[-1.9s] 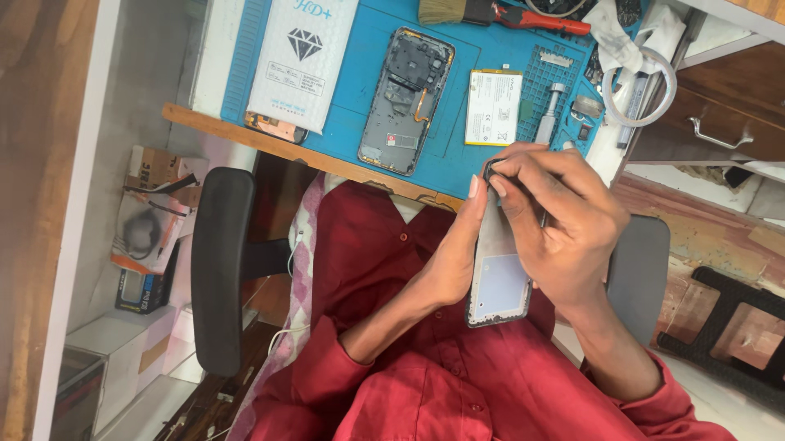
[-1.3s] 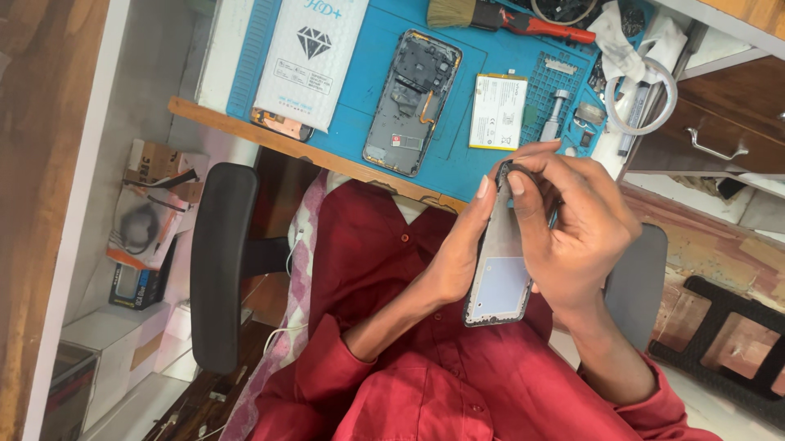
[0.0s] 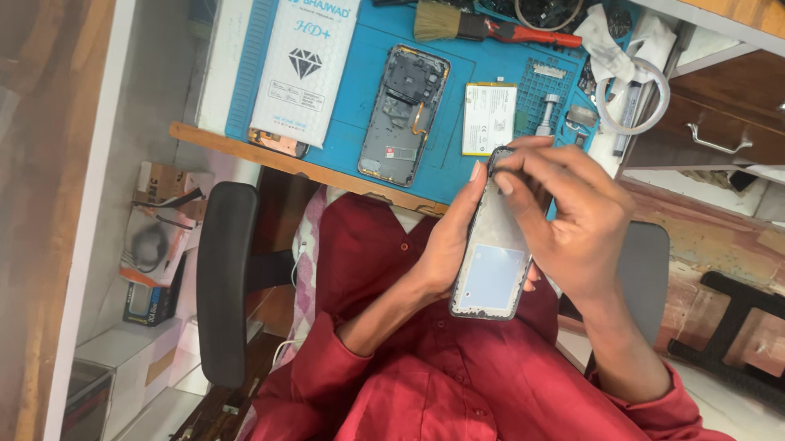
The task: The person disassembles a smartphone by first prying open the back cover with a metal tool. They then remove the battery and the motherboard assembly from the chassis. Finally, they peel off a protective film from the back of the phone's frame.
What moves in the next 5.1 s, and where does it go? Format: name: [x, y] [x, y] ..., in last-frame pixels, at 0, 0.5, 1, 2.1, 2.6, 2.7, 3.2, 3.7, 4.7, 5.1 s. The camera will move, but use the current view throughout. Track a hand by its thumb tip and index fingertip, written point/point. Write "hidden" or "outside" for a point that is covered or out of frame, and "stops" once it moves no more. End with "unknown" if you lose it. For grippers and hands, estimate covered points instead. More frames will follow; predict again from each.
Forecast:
phone frame with silver plate: [495, 236] [490, 222] [498, 233] [498, 246] [493, 246] [498, 239] [498, 211] [507, 208] [513, 210] [503, 204]
left hand: [469, 166]/[539, 194] [459, 146]/[522, 139] [464, 156]/[537, 152] [468, 178]/[543, 226] [462, 172]/[540, 188] [469, 164]/[536, 168] [464, 136]/[528, 135] [463, 130]/[524, 134] [477, 134]/[537, 139] [459, 125]/[529, 126]
right hand: [499, 179]/[510, 160] [477, 213]/[480, 195] [495, 190]/[502, 171] [507, 174]/[522, 158] [494, 189]/[501, 171] [498, 192]/[505, 173] [479, 214]/[486, 193] [481, 230]/[481, 208] [498, 195]/[511, 174] [480, 235]/[481, 215]

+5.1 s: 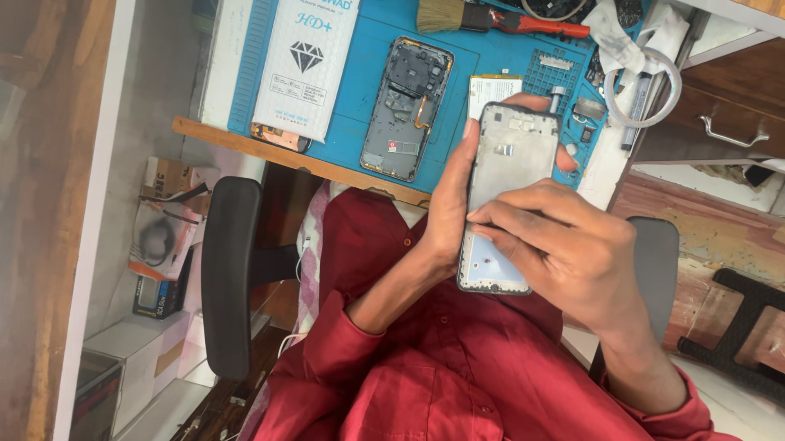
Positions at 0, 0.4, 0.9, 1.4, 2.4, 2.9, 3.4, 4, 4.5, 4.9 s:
phone frame with silver plate: [507, 198] [505, 190] [504, 188] [505, 190] [507, 185] [498, 170] [510, 169] [504, 171] [505, 152] [499, 158]
left hand: [462, 119]/[534, 119] [459, 113]/[526, 105] [458, 113]/[527, 101] [460, 116]/[526, 105] [454, 111]/[517, 95] [451, 96]/[511, 80] [457, 89]/[523, 73] [448, 98]/[516, 79] [452, 80]/[522, 54] [455, 83]/[518, 66]
right hand: [483, 230]/[485, 209] [485, 227]/[489, 208] [485, 209]/[493, 186] [483, 208]/[492, 188] [486, 219]/[492, 202] [480, 245]/[477, 225] [491, 218]/[502, 192] [482, 206]/[491, 183] [475, 245]/[476, 228] [476, 248]/[470, 234]

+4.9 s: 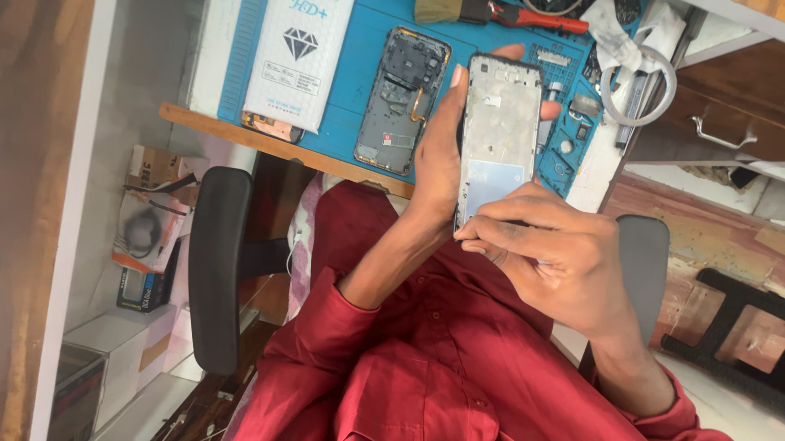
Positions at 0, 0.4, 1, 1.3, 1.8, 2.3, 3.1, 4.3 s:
phone frame with silver plate: [498, 149] [509, 146] [529, 157] [526, 168] [520, 167] [513, 169] [513, 163] [525, 165]
left hand: [455, 72]/[519, 55] [453, 69]/[518, 46] [481, 80]/[545, 65] [489, 87]/[554, 77] [487, 85]/[551, 78] [481, 87]/[548, 81] [478, 82]/[542, 78] [491, 80]/[560, 81]
right hand: [474, 240]/[469, 225] [502, 232]/[490, 220] [526, 241]/[495, 234] [530, 240]/[496, 234] [511, 227]/[492, 224] [505, 245]/[487, 237] [503, 226]/[483, 222] [509, 228]/[483, 226]

